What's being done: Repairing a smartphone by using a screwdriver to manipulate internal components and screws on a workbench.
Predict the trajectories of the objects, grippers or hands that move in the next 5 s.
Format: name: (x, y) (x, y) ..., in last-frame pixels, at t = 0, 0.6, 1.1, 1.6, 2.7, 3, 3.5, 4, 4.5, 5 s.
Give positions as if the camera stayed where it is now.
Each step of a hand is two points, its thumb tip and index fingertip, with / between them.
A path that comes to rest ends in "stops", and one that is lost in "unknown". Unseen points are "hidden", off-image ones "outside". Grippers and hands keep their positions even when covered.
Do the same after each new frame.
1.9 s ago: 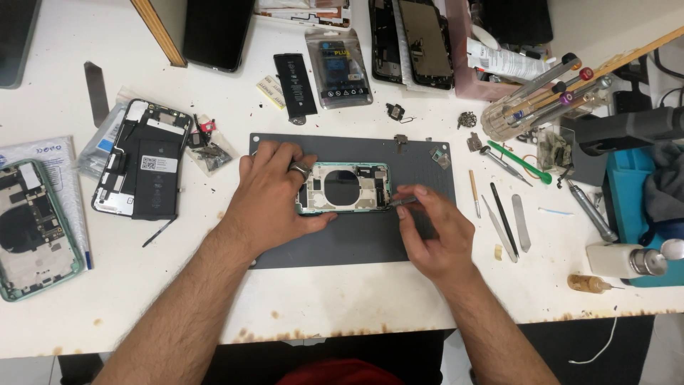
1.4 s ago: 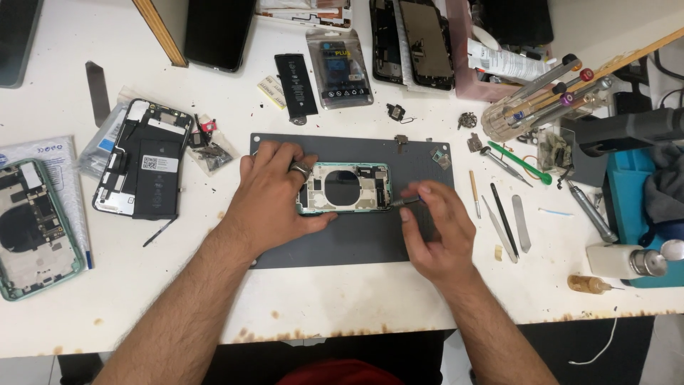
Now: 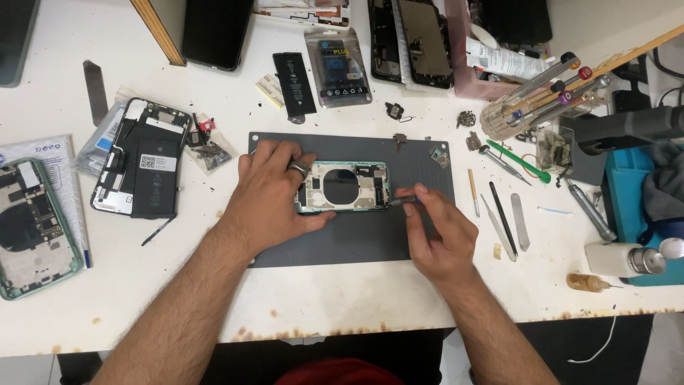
mint green phone housing: (342, 186) (342, 186) (342, 186) (342, 186) (342, 186) (342, 187) (343, 185) (347, 182) (340, 185) (314, 196)
blue-capped precision screwdriver: (409, 199) (411, 201) (415, 199) (428, 187) (405, 202) (406, 201) (446, 186) (415, 178) (427, 206) (411, 237)
left hand: (326, 220)/(308, 163) (326, 220)/(309, 162) (326, 220)/(308, 163) (326, 219)/(308, 162) (326, 219)/(307, 162) (326, 220)/(307, 162) (326, 219)/(309, 160) (317, 212)/(315, 147) (320, 244)/(298, 226) (296, 242)/(328, 141)
right hand: (409, 208)/(412, 186) (405, 208)/(409, 190) (407, 206)/(422, 186) (413, 203)/(453, 164) (399, 210)/(413, 187) (401, 206)/(407, 189) (432, 197)/(491, 159) (402, 174)/(398, 199) (416, 208)/(408, 220) (401, 240)/(387, 238)

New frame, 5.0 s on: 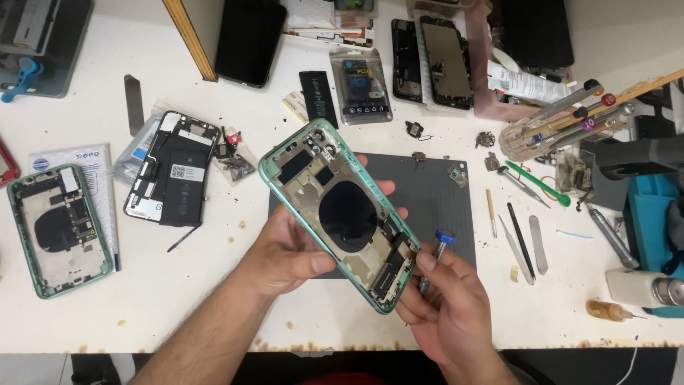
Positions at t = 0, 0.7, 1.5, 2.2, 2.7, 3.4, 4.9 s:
mint green phone housing: (343, 214) (347, 219) (371, 197) (394, 187) (388, 184) (385, 184) (390, 195)
blue-capped precision screwdriver: (435, 258) (440, 267) (443, 280) (438, 262) (433, 261) (430, 268) (429, 295)
left hand: (332, 261)/(361, 163) (329, 254)/(364, 173) (329, 230)/(354, 222) (366, 254)/(356, 166) (364, 250)/(351, 163) (363, 250)/(356, 160) (344, 258)/(351, 174)
right hand: (424, 259)/(411, 257) (425, 268)/(423, 292) (418, 280)/(403, 263) (414, 256)/(400, 250) (409, 258)/(403, 245) (402, 260)/(390, 251) (402, 281)/(406, 258)

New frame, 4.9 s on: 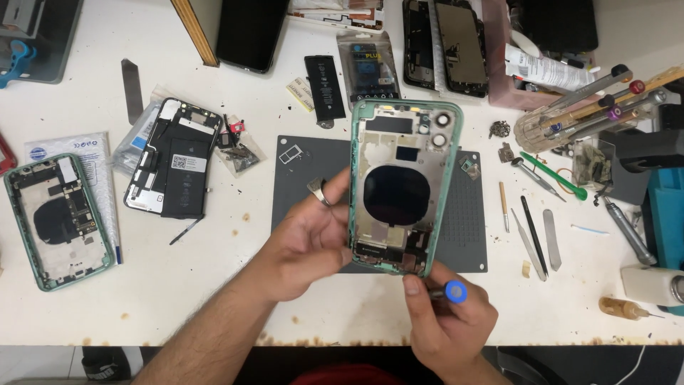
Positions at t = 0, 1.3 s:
mint green phone housing: (401, 189) (374, 199)
blue-capped precision screwdriver: (440, 294) (456, 190)
left hand: (352, 256)/(360, 167) (342, 226)/(321, 171)
right hand: (412, 279)/(416, 255) (465, 203)/(444, 185)

